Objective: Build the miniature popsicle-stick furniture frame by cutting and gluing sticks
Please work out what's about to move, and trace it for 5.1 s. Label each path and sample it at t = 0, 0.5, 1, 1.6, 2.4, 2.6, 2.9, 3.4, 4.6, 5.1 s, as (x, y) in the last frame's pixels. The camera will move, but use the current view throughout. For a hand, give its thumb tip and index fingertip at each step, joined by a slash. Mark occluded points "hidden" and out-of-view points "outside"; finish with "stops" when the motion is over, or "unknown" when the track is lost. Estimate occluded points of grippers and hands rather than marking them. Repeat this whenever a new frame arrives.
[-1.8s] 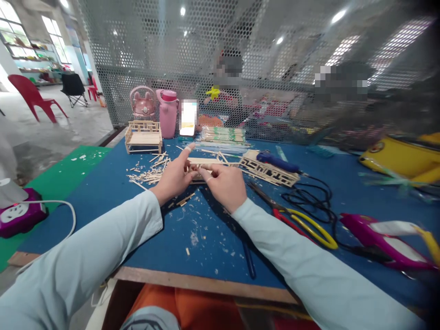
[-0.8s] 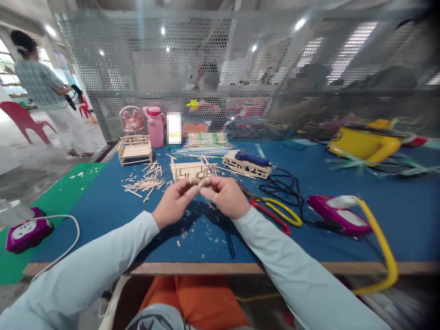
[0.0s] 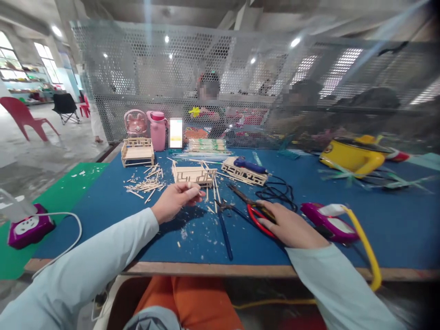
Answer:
scissors with red and yellow handles: (254, 209) (256, 204) (217, 194) (216, 197) (215, 198) (214, 199) (216, 200) (217, 189) (208, 198) (208, 199)
short wooden stick: (201, 190) (199, 188) (193, 183) (194, 186) (194, 188) (194, 188) (195, 189) (201, 189) (198, 181) (198, 182)
left hand: (203, 188)/(201, 192) (203, 185)/(198, 188) (197, 183)/(198, 185) (196, 187)/(200, 191) (194, 191)/(201, 192) (196, 190)/(201, 194) (195, 190)/(198, 196) (203, 190)/(203, 191) (195, 181)/(194, 195) (196, 183)/(193, 197)
right hand: (261, 216)/(256, 203) (242, 212)/(235, 196) (204, 204)/(206, 187) (201, 211)/(203, 189) (202, 218)/(202, 192) (201, 213)/(202, 193) (201, 204)/(207, 201) (203, 191)/(205, 187) (203, 207)/(192, 193) (206, 211)/(191, 190)

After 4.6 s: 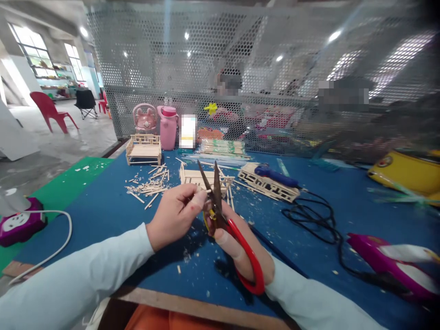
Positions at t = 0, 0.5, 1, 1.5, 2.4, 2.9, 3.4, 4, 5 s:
scissors with red and yellow handles: (221, 220) (221, 222) (222, 223) (219, 221) (282, 231) stops
short wooden stick: (208, 192) (209, 193) (210, 195) (211, 198) (222, 217) (206, 192) (194, 183) hidden hidden
left hand: (204, 192)/(201, 209) (205, 194)/(200, 211) (209, 198)/(199, 213) (208, 201)/(200, 215) (222, 219)/(216, 234) (206, 194)/(204, 205) (193, 189)/(185, 154) (194, 183)/(189, 154) (191, 186)/(192, 158)
right hand: (213, 231)/(199, 206) (217, 237)/(198, 202) (213, 231)/(198, 211) (207, 226)/(206, 228) (287, 229)/(277, 216) (206, 187)/(208, 193) (196, 183)/(195, 184) (210, 182)/(202, 171) (193, 180)/(188, 165)

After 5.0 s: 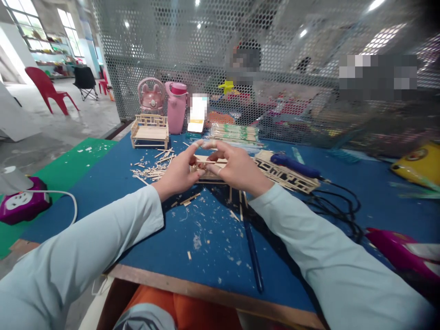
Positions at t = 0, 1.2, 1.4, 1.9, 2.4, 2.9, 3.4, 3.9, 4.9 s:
miniature wooden stick frame with lattice rail: (210, 169) (211, 169) (211, 170) (212, 170) (214, 170) (217, 170) (222, 162) (223, 166) (224, 173)
blue hot glue gun: (294, 165) (294, 165) (294, 165) (294, 165) (294, 165) (293, 161) (356, 125) (331, 141) (271, 171)
left hand: (202, 172)/(204, 142) (202, 170)/(204, 142) (202, 170)/(205, 142) (203, 174)/(206, 143) (184, 173)/(191, 151) (197, 180)/(197, 151) (204, 172)/(188, 146) (205, 177)/(188, 155) (211, 183)/(193, 159)
right hand: (206, 165)/(201, 149) (206, 164)/(201, 145) (206, 165)/(202, 144) (213, 165)/(206, 141) (298, 145)/(302, 143) (275, 162)/(291, 167) (326, 140)/(326, 149) (303, 156)/(300, 171) (263, 183)/(253, 174)

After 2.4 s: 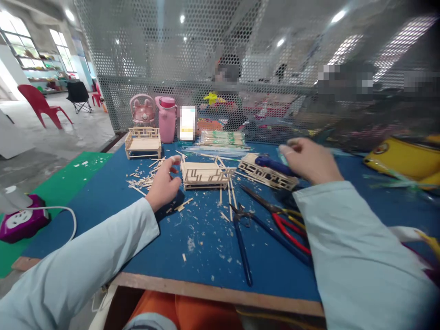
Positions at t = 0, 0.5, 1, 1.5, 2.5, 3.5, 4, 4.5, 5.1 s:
blue hot glue gun: (274, 165) (276, 162) (321, 128) (289, 139) (239, 167) (238, 170) (247, 165) (239, 163) (238, 162)
left hand: (177, 180)/(182, 159) (190, 185)/(188, 159) (194, 178)/(179, 155) (195, 183)/(179, 163) (200, 187)/(183, 167) stops
right hand: (276, 148)/(280, 146) (259, 164)/(273, 168) (296, 143)/(297, 151) (273, 159)/(274, 172) (243, 185)/(234, 178) (242, 187)/(234, 179) (247, 181)/(239, 178) (239, 180)/(231, 172) (238, 178)/(231, 171)

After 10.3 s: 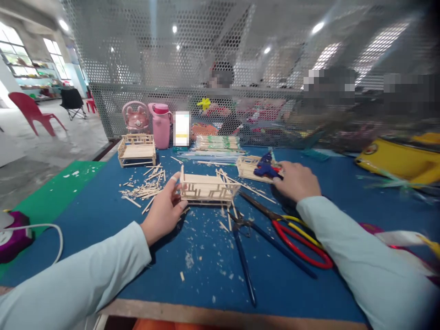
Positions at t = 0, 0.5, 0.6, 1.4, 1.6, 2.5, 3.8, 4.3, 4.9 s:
miniature wooden stick frame with lattice rail: (207, 190) (203, 183) (200, 183) stops
left hand: (186, 202)/(181, 174) (182, 195)/(176, 169) (180, 193)/(172, 168) (181, 197)/(176, 171) (181, 201)/(176, 174) (176, 200)/(173, 193) (145, 189)/(136, 193) (167, 206)/(162, 213) (195, 216)/(195, 221)
right hand: (274, 174)/(277, 166) (236, 187)/(224, 167) (240, 189)/(229, 173) (243, 217)/(232, 205) (249, 197)/(250, 204) (221, 198)/(221, 195) (236, 195)/(239, 196) (236, 186)/(234, 184) (214, 215)/(211, 209)

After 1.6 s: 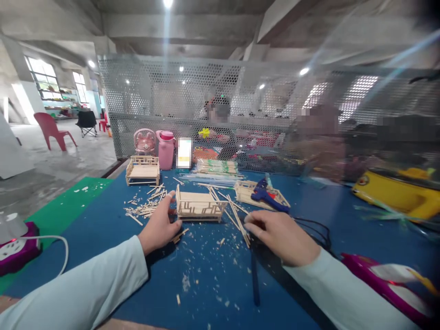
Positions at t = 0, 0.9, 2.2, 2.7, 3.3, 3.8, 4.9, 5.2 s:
thin wooden stick piece: hidden hidden hidden hidden (200, 238) (200, 237) (201, 207) (203, 208)
left hand: (180, 221)/(177, 195) (176, 221)/(173, 213) (147, 207)/(139, 210) (167, 226)/(161, 233) (192, 237)/(192, 243) (193, 238)/(191, 247) (175, 213)/(172, 191) (177, 216)/(175, 194)
right hand: (244, 222)/(245, 229) (218, 221)/(219, 219) (233, 219)/(237, 221) (232, 211)/(231, 209) (210, 236)/(208, 231) (207, 232)/(205, 235) (209, 208)/(211, 211) (208, 208)/(211, 213)

